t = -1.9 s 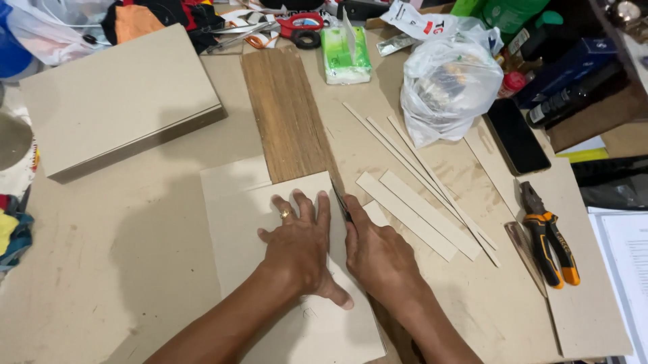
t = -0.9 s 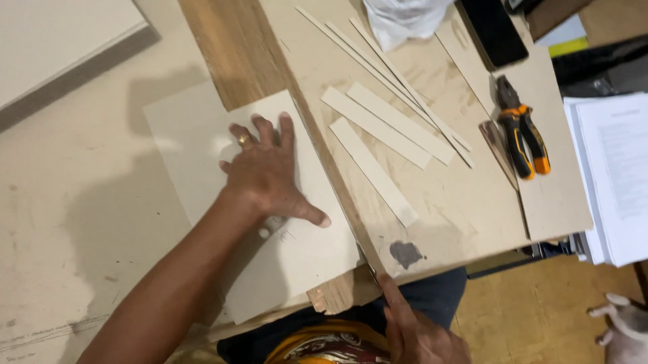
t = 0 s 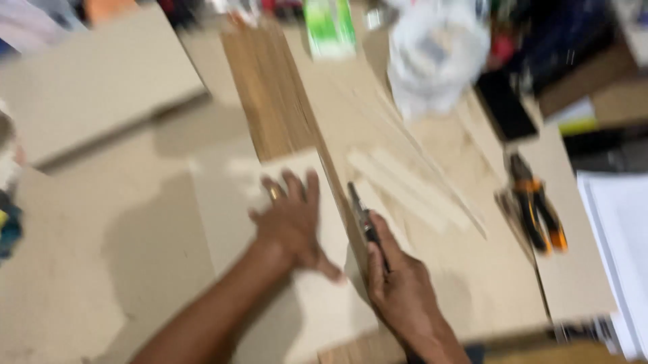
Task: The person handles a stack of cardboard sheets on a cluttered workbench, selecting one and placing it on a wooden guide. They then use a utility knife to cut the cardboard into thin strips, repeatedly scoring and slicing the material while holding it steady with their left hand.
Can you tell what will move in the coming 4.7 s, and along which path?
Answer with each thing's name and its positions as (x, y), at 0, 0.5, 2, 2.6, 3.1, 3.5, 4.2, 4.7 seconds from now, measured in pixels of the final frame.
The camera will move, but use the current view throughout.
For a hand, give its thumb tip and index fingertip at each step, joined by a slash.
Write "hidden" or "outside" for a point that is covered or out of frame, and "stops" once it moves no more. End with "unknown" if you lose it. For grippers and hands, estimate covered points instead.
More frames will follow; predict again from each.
utility knife: (372, 235) (337, 186) (339, 192) (351, 226) (381, 317) outside outside (402, 361)
right hand: (372, 251)/(375, 214) (339, 202)/(340, 167) (337, 202)/(337, 169) (351, 245)/(353, 205) (380, 333)/(381, 289) outside/(400, 342) outside/(412, 357) unknown

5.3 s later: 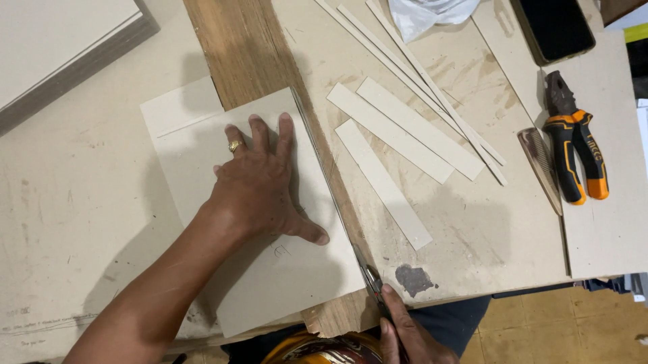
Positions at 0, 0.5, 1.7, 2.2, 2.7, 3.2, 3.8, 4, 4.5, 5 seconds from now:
utility knife: (384, 306) (391, 301) (389, 158) (335, 161) (325, 142) (331, 157) (346, 202) (352, 219) (365, 259) (374, 265)
right hand: (387, 318)/(385, 287) (398, 315)/(398, 282) (383, 181)/(389, 140) (338, 175)/(339, 135) (327, 158)/(328, 115) (333, 172)/(333, 133) (353, 219)/(351, 177) (358, 235)/(355, 193) (368, 286)/(370, 241) (377, 282)/(376, 243)

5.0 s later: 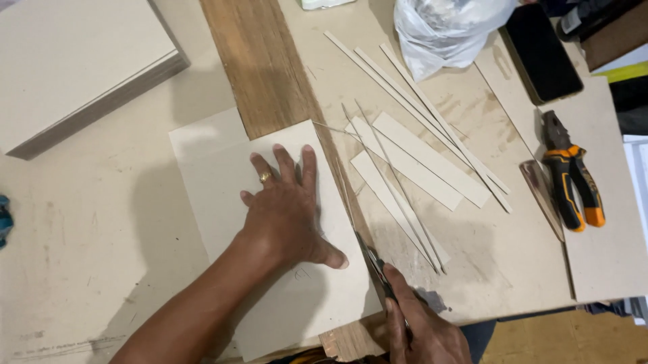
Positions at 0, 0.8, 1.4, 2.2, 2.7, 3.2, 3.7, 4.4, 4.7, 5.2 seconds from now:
utility knife: (388, 290) (367, 249) (374, 278) (383, 286) (376, 283) (400, 352) (486, 353) (380, 263) (366, 248) (376, 280)
right hand: (391, 307)/(389, 268) (368, 270)/(369, 229) (379, 299)/(376, 254) (383, 303)/(383, 263) (379, 302)/(377, 257) outside outside/(466, 336) (381, 282)/(382, 241) (369, 267)/(369, 225) (377, 304)/(372, 259)

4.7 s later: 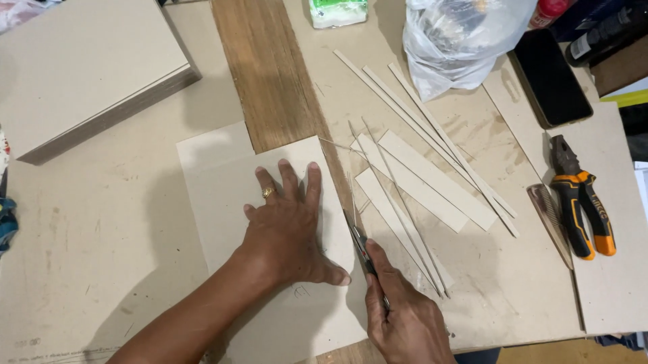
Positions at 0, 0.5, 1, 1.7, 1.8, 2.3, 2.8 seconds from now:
utility knife: (370, 267) (378, 301) (399, 323) (456, 273) (454, 268) (458, 275) (458, 275)
cardboard sheets marked SAMPLE: (278, 254) (278, 254) (278, 254) (282, 262) (285, 255) (284, 253) (242, 334)
left hand: (347, 288)/(313, 167) (346, 284)/(314, 166) (348, 286)/(316, 167) (317, 248)/(310, 174) (309, 221)/(297, 158) (303, 193)/(295, 145) (216, 285)/(229, 249)
right hand: (371, 286)/(373, 243) (378, 325)/(375, 278) (402, 338)/(401, 305) (457, 302)/(459, 296) (454, 292)/(460, 274) (407, 311)/(405, 296) (368, 311)/(361, 285)

